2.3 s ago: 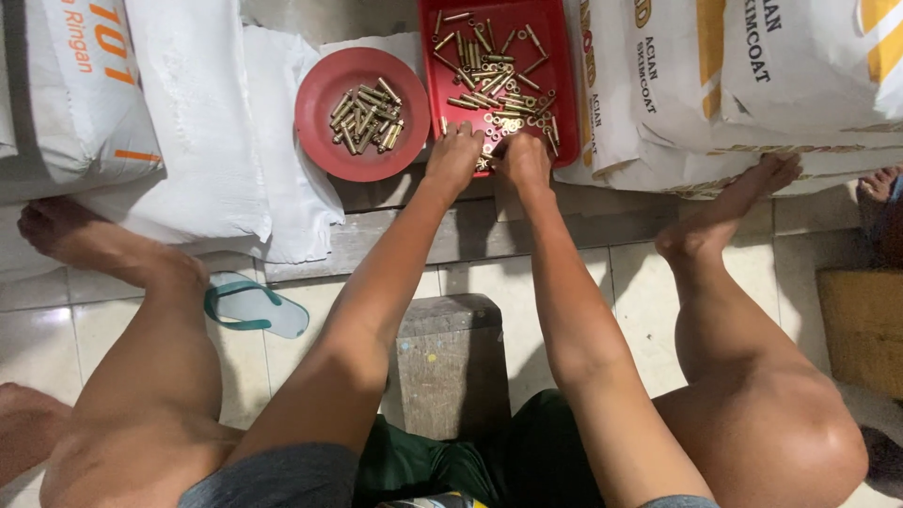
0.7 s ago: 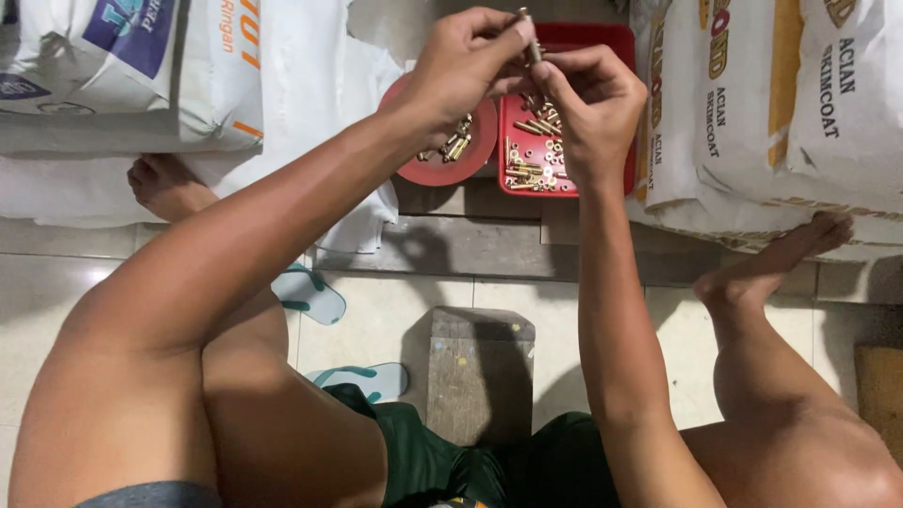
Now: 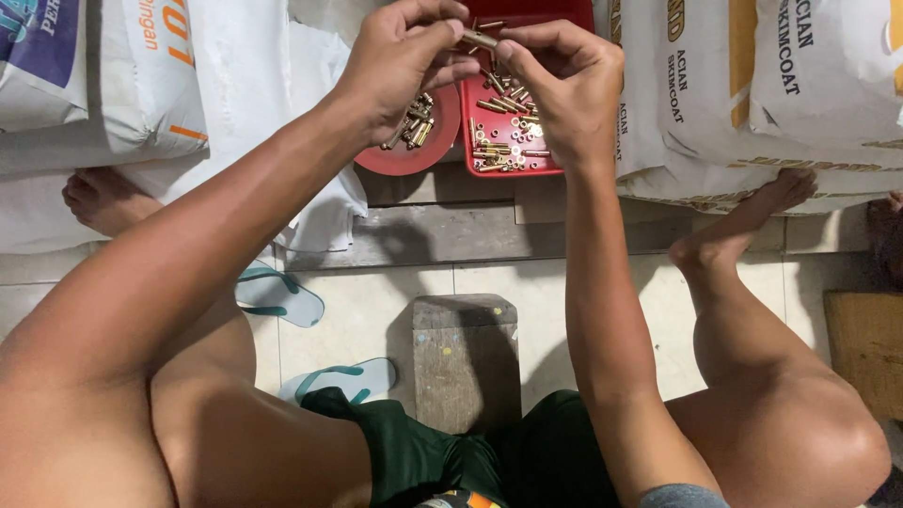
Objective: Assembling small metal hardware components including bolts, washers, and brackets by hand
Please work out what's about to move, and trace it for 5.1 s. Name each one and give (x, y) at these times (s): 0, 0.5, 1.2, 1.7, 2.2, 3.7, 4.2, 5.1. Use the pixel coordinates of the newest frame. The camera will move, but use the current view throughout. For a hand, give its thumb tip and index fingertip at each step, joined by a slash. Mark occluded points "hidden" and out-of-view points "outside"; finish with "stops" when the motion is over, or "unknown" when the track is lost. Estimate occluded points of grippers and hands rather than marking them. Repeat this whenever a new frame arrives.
brass sleeve anchor bolt: (480, 41) (482, 70) (474, 84) (473, 89) (474, 97) (473, 61) (469, 57) (484, 53)
left hand: (455, 28)/(465, 16) (467, 83)/(477, 71) (463, 97)/(472, 87) (459, 102)/(468, 91) (458, 112)/(467, 105) (460, 74)/(473, 64) (455, 67)/(465, 63) (473, 67)/(483, 54)
right hand: (501, 50)/(504, 38) (506, 38)/(500, 26) (519, 140)/(521, 132) (514, 145)/(510, 137) (485, 142)/(489, 130) (494, 39)/(491, 27) (482, 46)/(482, 32) (502, 69)/(506, 58)

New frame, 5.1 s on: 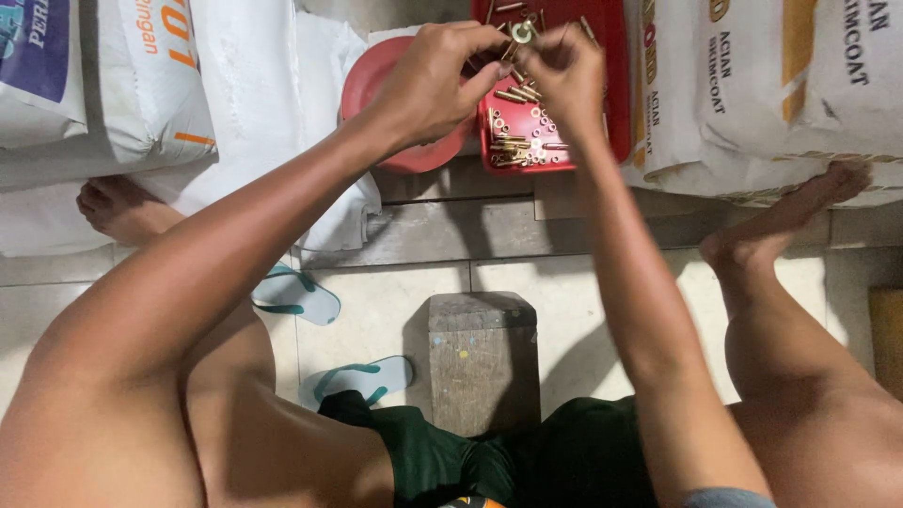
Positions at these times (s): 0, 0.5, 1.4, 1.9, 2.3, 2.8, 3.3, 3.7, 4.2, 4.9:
brass sleeve anchor bolt: (509, 49) (589, 46) (551, 143) (553, 153) (558, 157) (557, 151) (560, 156) stops
small metal washer: (522, 32) (614, 30) (583, 144) (585, 155) (588, 161) (590, 153) (595, 158) (598, 163) (598, 168) (591, 166)
small hex nut: hidden hidden (599, 140) (592, 153) (599, 162) (600, 146) (602, 154) (603, 155) (603, 166) (595, 161)
left hand: (497, 66)/(508, 50) (564, 85)/(565, 91) (533, 184)/(555, 165) (532, 190)/(560, 170) (539, 192)/(564, 171) (539, 191)/(566, 169) (544, 195)/(555, 186) (544, 198)/(557, 187) (543, 202)/(564, 179) (536, 201)/(552, 181)

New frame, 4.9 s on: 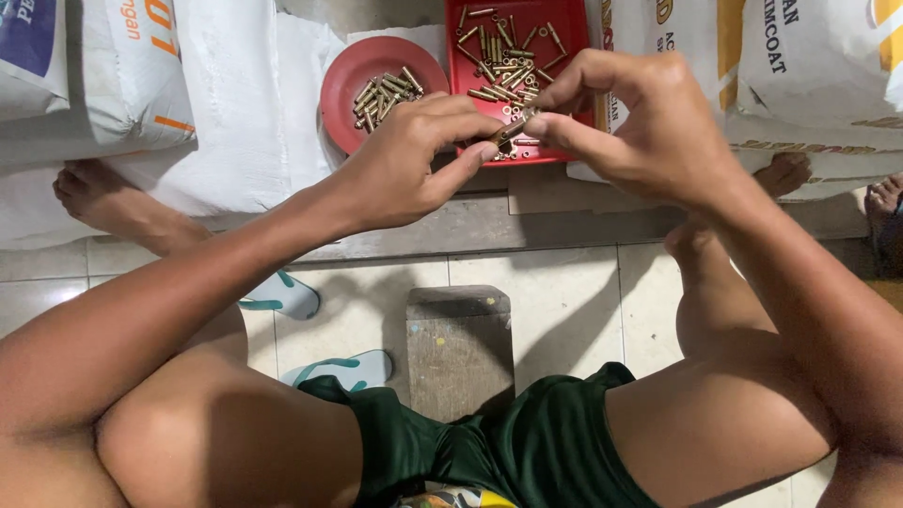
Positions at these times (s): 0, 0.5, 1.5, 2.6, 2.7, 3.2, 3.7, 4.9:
brass sleeve anchor bolt: (512, 130) (491, 113) hidden (375, 148) stops
small metal washer: (529, 119) (501, 101) hidden hidden hidden hidden hidden hidden
small hex nut: (533, 114) (506, 98) hidden hidden hidden hidden hidden hidden
left hand: (483, 151)/(498, 135) (465, 133)/(476, 122) (363, 119)/(365, 103) (484, 155)/(489, 147) (482, 155)/(487, 143) (476, 169)/(482, 162) (488, 168)/(495, 162) (505, 111)/(511, 104)
right hand: (538, 129)/(544, 112) (512, 119)/(506, 98) (423, 96)/(414, 105) (537, 150)/(527, 140) (538, 155)/(527, 146) (536, 163)/(528, 160) (523, 165)/(521, 160) (524, 109)/(519, 105)

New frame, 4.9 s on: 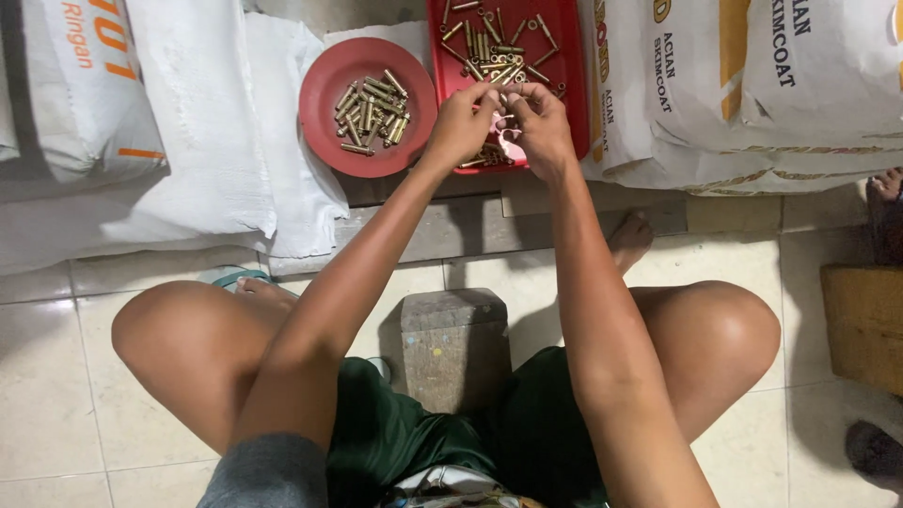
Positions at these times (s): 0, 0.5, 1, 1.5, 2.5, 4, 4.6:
brass sleeve anchor bolt: (501, 99) (476, 63) (468, 84) (472, 98) (457, 103) (468, 96) (461, 93)
left hand: (490, 100)/(497, 91) (459, 58)/(469, 44) (459, 87)/(479, 69) (450, 97)/(453, 84) (445, 123)/(448, 116) (450, 119)/(462, 94) (453, 115)/(466, 94)
right hand: (510, 97)/(506, 92) (496, 83)/(484, 58) (480, 136)/(467, 17) (486, 105)/(472, 75) (534, 103)/(530, 95) (497, 83)/(489, 62) (478, 79)/(471, 61)

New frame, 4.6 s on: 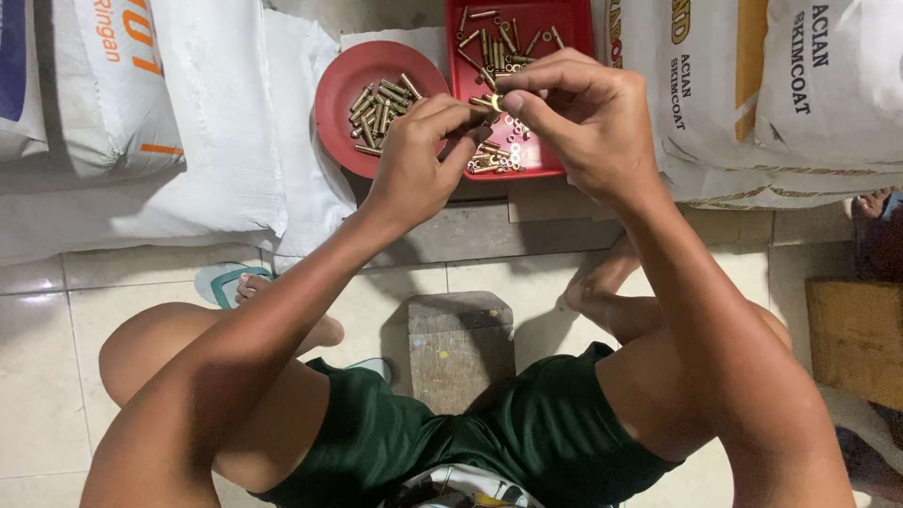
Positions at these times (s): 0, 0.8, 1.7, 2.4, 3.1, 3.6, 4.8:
brass sleeve anchor bolt: (487, 116) (485, 109) (460, 128) (479, 134) (486, 150) (491, 151) (503, 162)
small metal washer: (497, 103) (496, 92) (475, 116) (492, 121) (499, 143) (504, 144) (518, 157)
small hex nut: hidden hidden hidden (549, 41) (508, 135) (507, 142) (521, 156)
left hand: (478, 136)/(491, 116) (476, 132)/(487, 116) (447, 145)/(453, 131) (467, 149)/(467, 139) (469, 169)/(480, 153) (473, 170)/(486, 153) (483, 176)/(495, 162)
right hand: (508, 105)/(502, 89) (525, 75)/(518, 44) (491, 138)/(496, 133) (554, 48)/(554, 29) (515, 134)/(513, 119) (518, 147)/(514, 129) (533, 165)/(526, 155)

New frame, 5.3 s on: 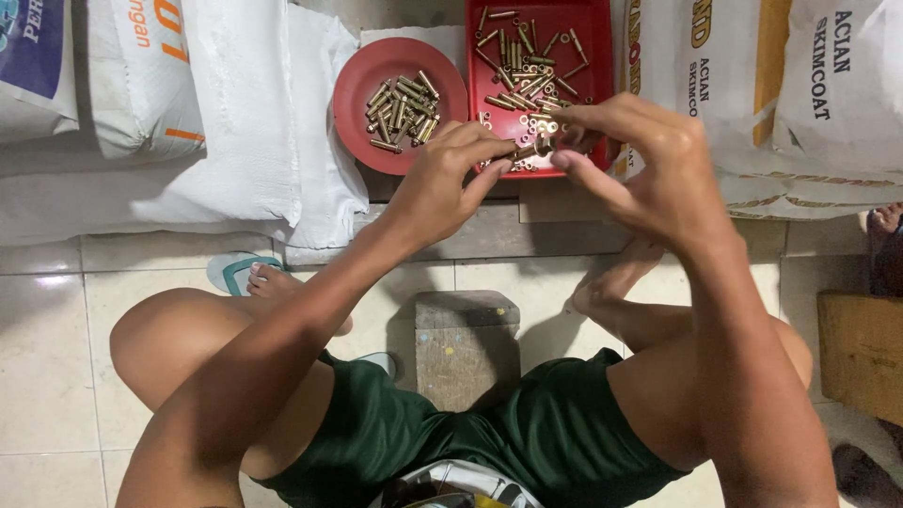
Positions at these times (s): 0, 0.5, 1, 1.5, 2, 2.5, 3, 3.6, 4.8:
brass sleeve anchor bolt: (525, 152) (526, 155) (525, 152) (528, 151) (527, 144) (494, 113) (423, 138) hidden (364, 140)
left hand: (505, 165)/(516, 151) (501, 168)/(514, 151) (502, 165)/(514, 151) (504, 165)/(515, 151) (503, 159)/(514, 145) (470, 125)/(479, 114) (404, 143)/(407, 140) (450, 110)/(451, 96) (466, 141)/(467, 139)
right hand: (564, 155)/(562, 126) (564, 155)/(560, 141) (572, 134)/(572, 135) (564, 153)/(562, 140) (553, 146)/(557, 130) (518, 125)/(514, 99) (439, 128)/(431, 135) (536, 82)/(537, 64) (510, 143)/(508, 128)

